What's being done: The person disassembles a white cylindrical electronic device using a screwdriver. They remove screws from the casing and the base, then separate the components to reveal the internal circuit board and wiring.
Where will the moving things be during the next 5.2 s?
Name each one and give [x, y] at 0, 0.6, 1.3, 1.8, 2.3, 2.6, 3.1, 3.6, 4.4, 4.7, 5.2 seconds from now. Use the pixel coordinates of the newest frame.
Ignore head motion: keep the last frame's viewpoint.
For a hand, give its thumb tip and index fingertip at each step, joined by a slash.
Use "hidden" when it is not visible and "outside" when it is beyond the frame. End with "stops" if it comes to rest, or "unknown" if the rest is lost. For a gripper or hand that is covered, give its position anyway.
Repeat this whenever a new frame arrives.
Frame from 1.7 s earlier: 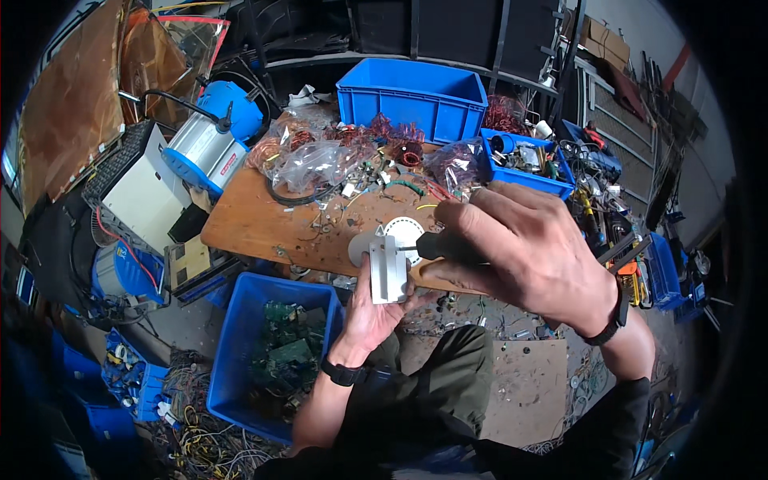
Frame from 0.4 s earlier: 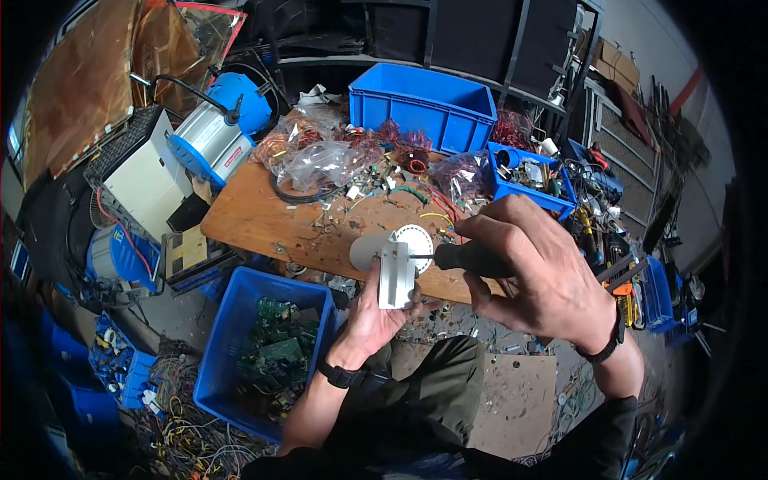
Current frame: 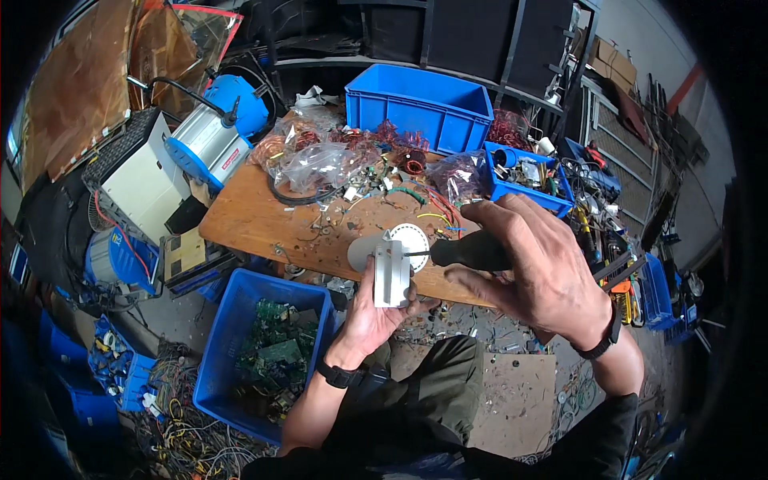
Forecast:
green-handled screwdriver: [458, 252] [460, 248] [459, 250] [458, 251] [460, 249] [457, 252] [458, 247] [460, 250] [456, 242] [438, 252] [431, 254]
right hand: [471, 275]/[470, 215] [470, 262]/[473, 205] [479, 263]/[473, 214] [469, 271]/[476, 213] [476, 267]/[481, 213] [475, 266]/[477, 219] [469, 265]/[480, 214] [473, 267]/[470, 218] [446, 249]/[443, 229] [418, 266]/[423, 243] [421, 271]/[422, 242]

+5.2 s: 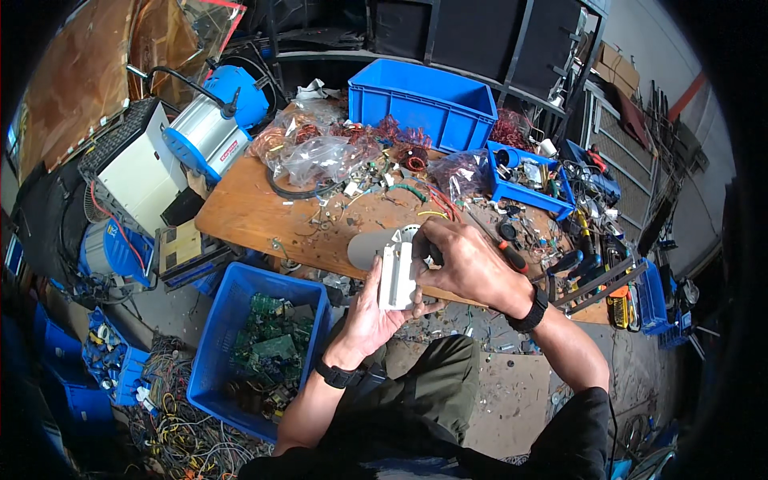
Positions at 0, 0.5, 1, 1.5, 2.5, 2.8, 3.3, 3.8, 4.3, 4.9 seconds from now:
white cylindrical track light with driver box: [390, 257] [390, 258] [390, 257] [391, 257] [411, 264] [421, 268] [423, 271] [431, 276] [431, 272] [425, 276]
green-handled screwdriver: [436, 254] [432, 258] [440, 256] [439, 258] [455, 301] [464, 315] [477, 326] [493, 349] [487, 345] [502, 317]
left hand: [372, 260]/[414, 256] [368, 258]/[411, 257] [370, 260]/[411, 257] [369, 259]/[410, 257] [408, 280]/[434, 277] [420, 287]/[444, 285] [425, 291]/[447, 292] [419, 289]/[444, 297] [421, 278]/[447, 285] [425, 288]/[440, 297]
right hand: [425, 271]/[427, 242] [424, 271]/[428, 246] [425, 272]/[427, 242] [422, 270]/[425, 250] [436, 305]/[445, 297] [447, 311]/[450, 308] [458, 317]/[462, 327] [473, 290]/[470, 315] [473, 292]/[473, 300] [484, 305]/[487, 287]

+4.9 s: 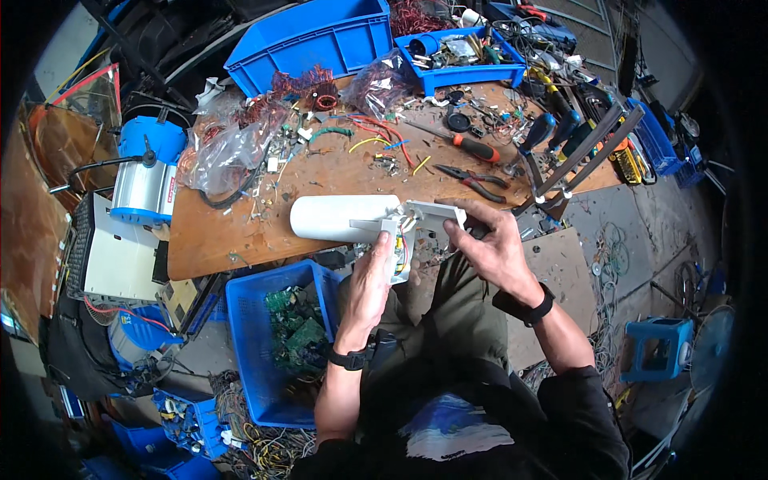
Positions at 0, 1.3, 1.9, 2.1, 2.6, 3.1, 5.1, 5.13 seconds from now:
white cylindrical track light with driver box: [366, 223] [335, 234] [337, 241] [336, 243] [343, 244] [353, 246] [355, 275] [355, 276]
green-handled screwdriver: [475, 234] [443, 241] [415, 278] [414, 278] [427, 250] [436, 305] [424, 321] [424, 322]
left hand: [373, 236]/[401, 233] [307, 242]/[356, 231] [299, 253]/[347, 234] [299, 256]/[347, 238] [317, 258]/[363, 238] [324, 263]/[367, 239] [400, 329]/[390, 321] [401, 327]/[391, 320]
right hand: [445, 229]/[443, 204] [404, 252]/[407, 217] [383, 283]/[386, 279] [382, 283]/[384, 276] [386, 266]/[376, 202] [418, 314]/[395, 306] [375, 286]/[374, 289] [376, 287]/[374, 289]

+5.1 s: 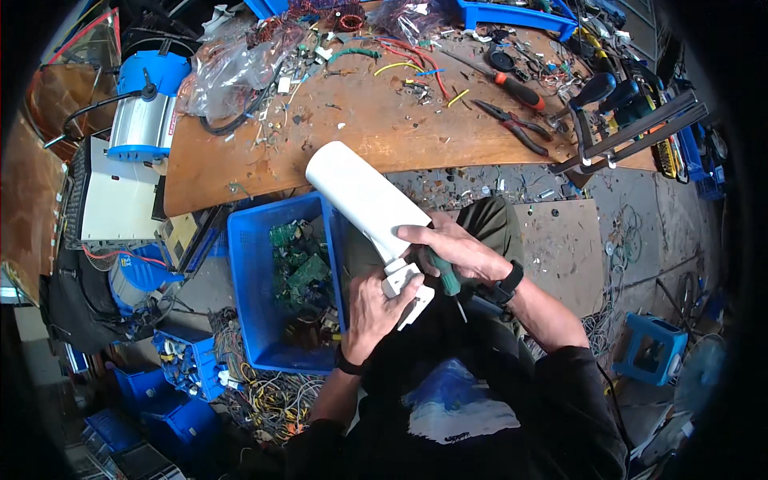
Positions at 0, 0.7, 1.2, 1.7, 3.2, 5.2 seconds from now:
white cylindrical track light with driver box: [373, 214] [392, 233] [391, 215] [397, 166] [350, 101] [356, 85]
green-handled screwdriver: [448, 276] [488, 274] [479, 272] [458, 269] [525, 94] outside
left hand: [420, 278]/[408, 268] [342, 259]/[385, 287] [313, 206]/[381, 215] [399, 212]/[374, 171] [400, 132]/[347, 80] [392, 107]/[346, 64]
right hand: [398, 229]/[392, 230] [446, 207]/[429, 250] [459, 184]/[422, 227] [455, 154]/[401, 203] [554, 5]/[559, 35] outside

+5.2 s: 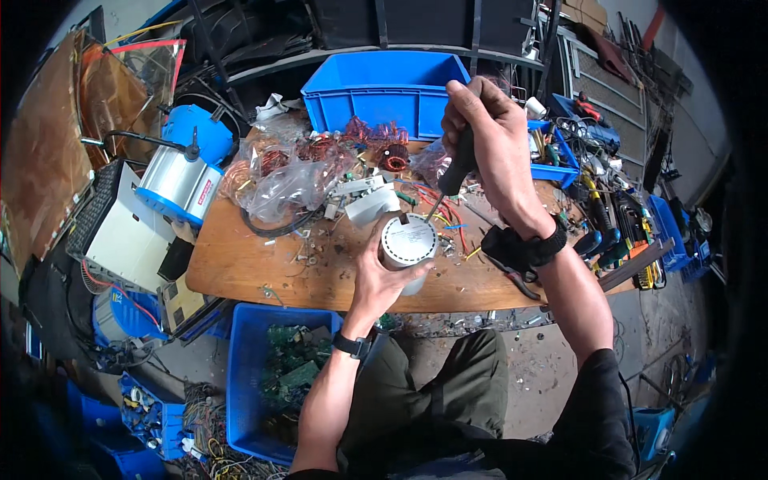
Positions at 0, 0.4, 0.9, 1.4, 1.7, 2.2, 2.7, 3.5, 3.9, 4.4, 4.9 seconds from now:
green-handled screwdriver: [456, 170] [437, 172] [442, 169] [445, 166] [445, 165] [439, 163] [444, 166] stops
left hand: [430, 265]/[398, 217] [435, 260]/[404, 210] [435, 247]/[416, 209] [433, 247]/[416, 209] [432, 248]/[411, 210] [435, 248]/[413, 212] [436, 249]/[414, 212] [436, 251]/[408, 211] [434, 251]/[410, 210] [435, 252]/[410, 208] [436, 260]/[411, 210]
right hand: [452, 82]/[460, 117] [410, 117]/[432, 111] [424, 156]/[438, 122] [430, 146]/[441, 117] [439, 157]/[439, 120] [433, 161]/[437, 135] [437, 161]/[442, 123] [441, 166]/[432, 128] [436, 161]/[442, 125] [430, 167]/[425, 120] [435, 161]/[445, 129]

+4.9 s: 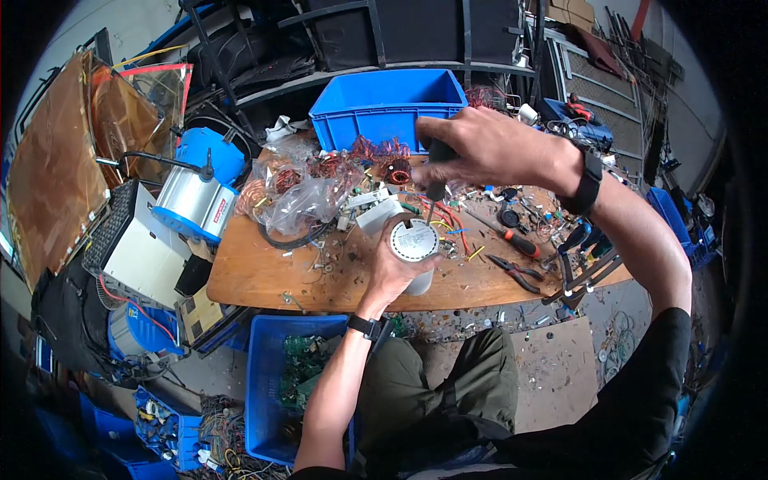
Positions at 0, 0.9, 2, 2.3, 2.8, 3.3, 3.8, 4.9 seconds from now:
green-handled screwdriver: [438, 178] [444, 174] [440, 173] [440, 174] [439, 172] [421, 172] [405, 184] [387, 191]
right hand: [431, 172]/[438, 144] [443, 175]/[432, 144] [437, 174]/[426, 136] [440, 174]/[425, 136] [441, 175]/[426, 137] [420, 170]/[412, 135] [400, 186]/[400, 151] [374, 186]/[348, 148]

